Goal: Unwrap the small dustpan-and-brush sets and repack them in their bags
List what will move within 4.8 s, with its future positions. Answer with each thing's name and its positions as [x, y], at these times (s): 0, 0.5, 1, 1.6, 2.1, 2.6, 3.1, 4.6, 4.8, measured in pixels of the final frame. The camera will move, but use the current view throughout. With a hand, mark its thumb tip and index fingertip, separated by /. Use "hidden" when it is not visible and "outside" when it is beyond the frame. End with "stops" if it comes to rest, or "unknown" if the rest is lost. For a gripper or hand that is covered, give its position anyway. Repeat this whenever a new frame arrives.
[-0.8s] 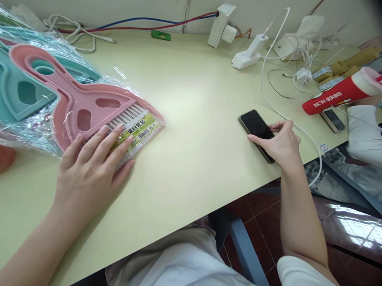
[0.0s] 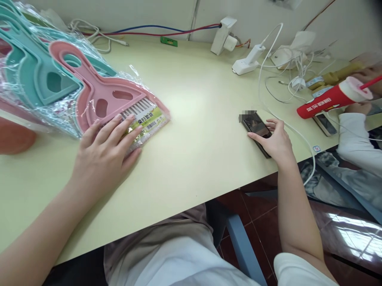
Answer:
pink dustpan: [113, 100] [113, 100] [113, 100] [115, 82] [108, 75] [112, 75] [121, 83] [146, 103] [138, 100]
small pink brush with white bristles: [115, 102] [115, 102] [115, 102] [118, 85] [109, 78] [110, 76] [120, 84] [146, 104] [139, 103]
yellow-green paper label: [145, 123] [145, 123] [145, 123] [130, 108] [121, 103] [118, 103] [126, 107] [155, 126] [153, 127]
clear plastic bag: [121, 100] [121, 100] [121, 100] [121, 83] [114, 76] [116, 76] [123, 84] [149, 106] [142, 101]
left hand: [140, 150]/[146, 127] [140, 147]/[146, 130] [122, 122]/[132, 108] [121, 115]/[114, 90] [116, 107]/[52, 65] [114, 107]/[68, 71] [108, 105]/[82, 71] [56, 89]/[55, 79] [77, 81]/[56, 60]
right hand: [248, 134]/[266, 122] [246, 126]/[265, 110] [133, 108]/[140, 81] [151, 99]/[156, 77] [153, 93]/[154, 77] [139, 94]/[148, 80] unknown

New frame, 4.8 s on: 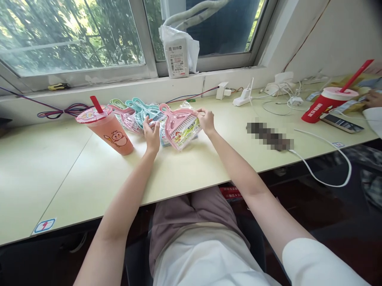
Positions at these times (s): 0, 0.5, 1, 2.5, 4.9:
pink dustpan: [180, 124] [174, 122] [159, 111] [188, 119] [179, 107]
small pink brush with white bristles: [180, 125] [175, 123] [160, 111] [187, 119] [180, 105]
yellow-green paper label: [187, 134] [183, 134] [173, 117] [199, 120] [193, 118]
clear plastic bag: [181, 124] [177, 121] [163, 111] [162, 127] [147, 117]
left hand: [158, 120]/[151, 116] [168, 126]/[167, 124] [154, 117]/[153, 117] [150, 117]/[151, 122] [174, 109]/[170, 107]
right hand: [194, 112]/[194, 114] [188, 110]/[189, 108] [177, 122]/[180, 127] [196, 115]/[199, 114] [190, 110]/[196, 114]

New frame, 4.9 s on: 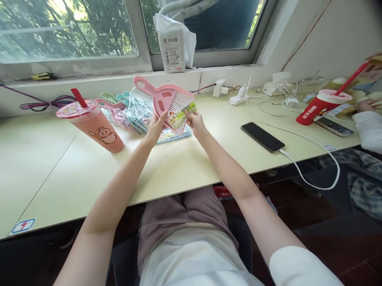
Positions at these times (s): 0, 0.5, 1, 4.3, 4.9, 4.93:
pink dustpan: [170, 102] [165, 106] [160, 110] [167, 134] stops
small pink brush with white bristles: [171, 101] [167, 106] [162, 111] [207, 126] [212, 124] [212, 123]
yellow-green paper label: [183, 115] [198, 113] [193, 116] stops
right hand: [182, 106]/[188, 111] [208, 108]/[212, 110] unknown

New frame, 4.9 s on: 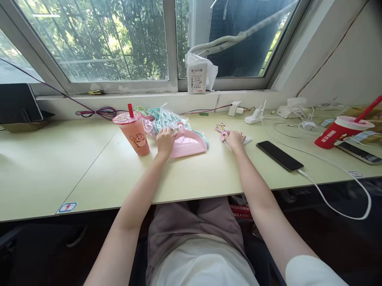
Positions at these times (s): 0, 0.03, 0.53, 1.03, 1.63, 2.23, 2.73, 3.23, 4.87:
pink dustpan: [187, 143] [187, 143] [183, 132] [188, 132] [187, 131] [197, 140] [199, 139] [200, 138] [190, 125]
small pink brush with white bristles: [229, 139] [229, 139] [224, 145] [223, 143] [203, 140] [198, 138] [199, 139] [200, 137] [190, 126]
left hand: [176, 134]/[175, 133] [176, 135]/[174, 135] [167, 127]/[168, 127] [171, 126]/[173, 130] [174, 125]/[176, 130] [193, 134]/[192, 134] [194, 133]/[193, 132] [196, 135]/[193, 135] [181, 126]/[180, 129]
right hand: [226, 135]/[228, 134] [227, 135]/[228, 134] [223, 140]/[222, 137] [228, 137]/[229, 136] [207, 131]/[206, 127] [199, 128]/[202, 122] [198, 132]/[199, 130] [202, 128]/[201, 127] [224, 138]/[225, 137]

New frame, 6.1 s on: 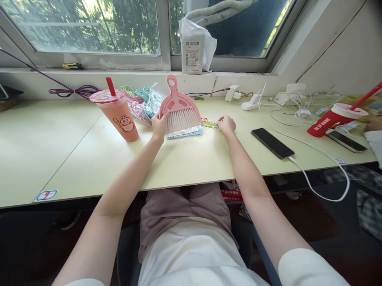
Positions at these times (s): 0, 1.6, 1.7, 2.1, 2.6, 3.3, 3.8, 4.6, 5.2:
pink dustpan: [180, 111] [183, 109] [180, 108] [181, 107] [183, 106] [199, 105] [201, 108] [194, 113] [190, 116]
small pink brush with white bristles: [179, 110] [181, 106] [179, 105] [179, 105] [181, 103] [198, 102] [200, 106] [193, 111] [189, 114]
yellow-green paper label: [209, 124] [187, 119] [184, 117] [185, 116] [188, 115] [205, 112] [206, 114] [201, 117] [198, 120]
clear plastic bag: [152, 103] [152, 103] [152, 103] [152, 103] [152, 103] [164, 104] [160, 103] [163, 103] [162, 106]
left hand: [171, 108]/[168, 115] [181, 119]/[173, 110] [179, 117]/[170, 109] [179, 117]/[170, 108] [181, 117]/[171, 108] [164, 120]/[168, 111] [156, 120]/[163, 114] [156, 124]/[164, 107] [167, 124]/[173, 115]
right hand: [217, 124]/[218, 122] [195, 114]/[203, 106] unknown

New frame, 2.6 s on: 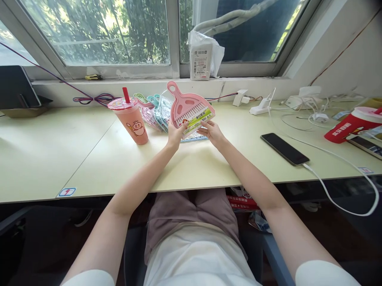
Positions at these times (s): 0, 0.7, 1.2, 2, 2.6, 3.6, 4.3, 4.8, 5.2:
pink dustpan: [191, 111] [207, 110] [209, 113] [202, 118] [198, 121] [204, 116] [208, 117] [204, 117] [199, 127]
small pink brush with white bristles: [190, 109] [206, 107] [208, 111] [201, 116] [197, 119] [203, 114] [207, 115] [203, 116] [197, 125]
yellow-green paper label: [196, 120] [213, 117] [214, 119] [209, 122] [206, 124] [211, 120] [214, 120] [211, 121] [207, 128]
clear plastic bag: [164, 107] [172, 111] [170, 110] [172, 110] [171, 113] [174, 114] [171, 114] [168, 112] [166, 111]
left hand: [189, 122]/[180, 113] [173, 124]/[177, 116] [166, 124]/[172, 119] [166, 129]/[173, 112] [176, 128]/[182, 120] [181, 127]/[186, 126] [160, 121]/[165, 113] unknown
right hand: [197, 120]/[200, 121] [213, 119]/[216, 117] [215, 122]/[217, 118] [211, 125]/[212, 121] [207, 126]/[209, 123] [213, 124]/[214, 120] [216, 123]/[217, 120] [214, 123]/[214, 120] [210, 128]/[209, 125]

